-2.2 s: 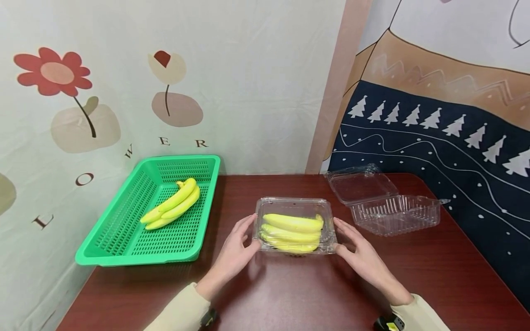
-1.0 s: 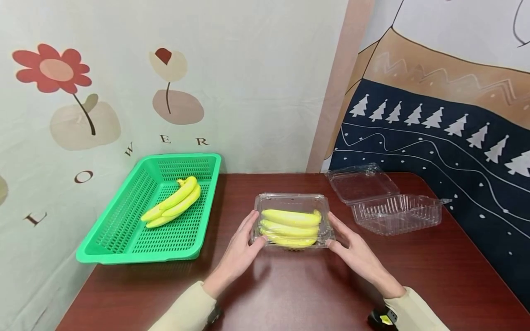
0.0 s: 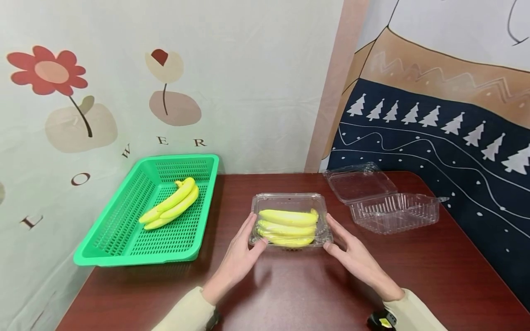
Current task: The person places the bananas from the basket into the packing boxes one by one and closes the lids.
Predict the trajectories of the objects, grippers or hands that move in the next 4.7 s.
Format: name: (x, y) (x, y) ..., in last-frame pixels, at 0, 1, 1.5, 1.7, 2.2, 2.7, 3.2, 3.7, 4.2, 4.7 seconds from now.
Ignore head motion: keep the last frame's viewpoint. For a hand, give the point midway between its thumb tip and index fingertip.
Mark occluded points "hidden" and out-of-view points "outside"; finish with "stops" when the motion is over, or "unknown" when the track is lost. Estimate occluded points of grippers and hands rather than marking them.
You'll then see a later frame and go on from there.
clear plastic box packed with bananas: (290, 221) (271, 207) (267, 199) (266, 196) (265, 190) stops
left hand: (252, 226) (234, 209) (232, 202) (232, 197) (232, 190) (232, 189) (240, 192) (256, 198) (261, 205) (231, 203)
right hand: (318, 230) (296, 213) (290, 203) (288, 199) (285, 192) (290, 193) (302, 193) (321, 200) (349, 201) (321, 206)

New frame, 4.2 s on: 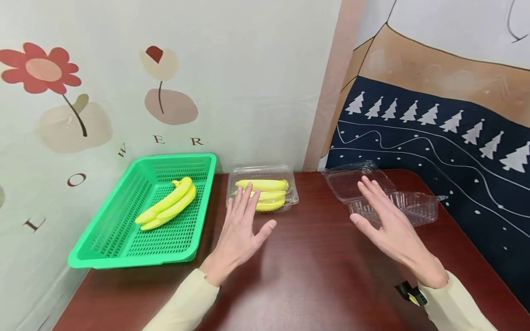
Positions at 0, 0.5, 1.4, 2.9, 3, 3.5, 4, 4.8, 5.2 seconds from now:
bunch of yellow bananas: (170, 205) (170, 205) (170, 205) (168, 206) (168, 206) (171, 204) (170, 203) (170, 182) (166, 176)
left hand: (259, 205) (229, 203) (167, 189) (172, 189) (172, 192) (172, 198) (171, 205) (168, 187) (162, 178)
right hand: (348, 200) (319, 206) (243, 224) unknown

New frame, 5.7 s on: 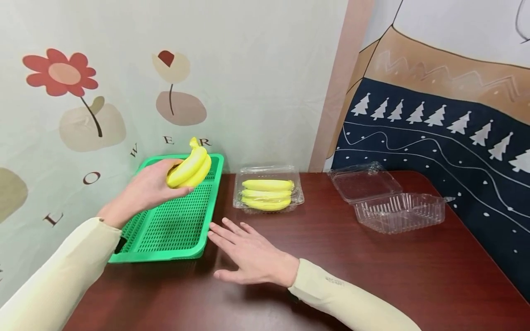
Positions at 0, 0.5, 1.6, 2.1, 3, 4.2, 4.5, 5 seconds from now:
bunch of yellow bananas: (183, 173) (206, 175) (226, 180) (233, 183) (236, 188) (306, 204) (325, 206) (342, 208)
clear plastic clamshell box: (392, 205) (392, 205) (392, 205) (392, 205) (378, 209) (352, 224) (354, 226) (355, 231)
left hand: (180, 177) (199, 180) (221, 184) (226, 187) (229, 192) (297, 209) (316, 211) (335, 212)
right hand: (203, 254) (250, 237) (388, 176) (424, 176) (409, 203) (389, 227) (387, 228) (386, 232)

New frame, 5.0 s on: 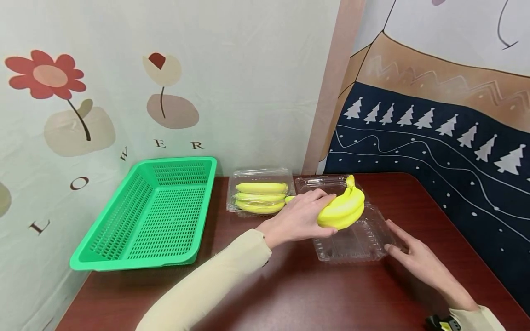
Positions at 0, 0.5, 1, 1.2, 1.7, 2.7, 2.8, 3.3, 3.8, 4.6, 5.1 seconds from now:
bunch of yellow bananas: (336, 211) (352, 221) (359, 228) (358, 230) (356, 235) (355, 237) (355, 237) (354, 238) (351, 239) stops
left hand: (329, 215) (345, 226) (354, 233) (353, 236) (352, 240) (350, 243) (350, 243) (352, 242) (341, 228) (306, 210) (303, 206)

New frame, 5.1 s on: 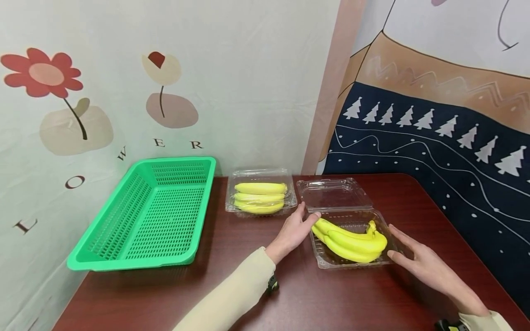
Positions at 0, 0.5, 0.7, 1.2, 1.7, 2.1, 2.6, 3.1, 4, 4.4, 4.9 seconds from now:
left hand: (303, 207) (303, 206) (302, 206) (303, 204) (301, 201) (300, 199) (301, 201) (301, 205) (309, 233) (304, 245) (311, 256)
right hand: (380, 239) (378, 208) (374, 201) (368, 194) (380, 189) (386, 189) (390, 193) (394, 200) (394, 228) (396, 244) (394, 256)

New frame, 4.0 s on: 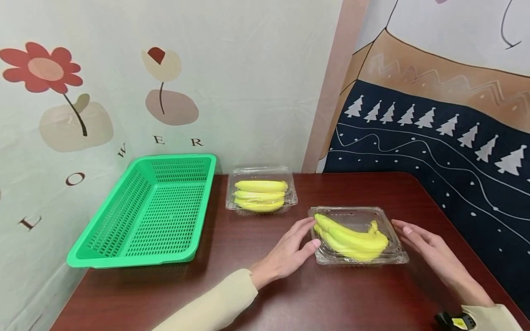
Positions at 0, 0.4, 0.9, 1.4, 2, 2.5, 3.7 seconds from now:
bunch of yellow bananas: (352, 241) (352, 241) (351, 240) (348, 238) (341, 236) stops
clear plastic clamshell box: (355, 235) (355, 235) (354, 235) (351, 234) (344, 233) (340, 231) (341, 229)
left hand: (310, 231) (305, 242) (311, 254) (307, 249) (297, 239) (294, 236) (297, 232)
right hand: (394, 226) (396, 242) (394, 254) (389, 249) (379, 241) (374, 242) (374, 239)

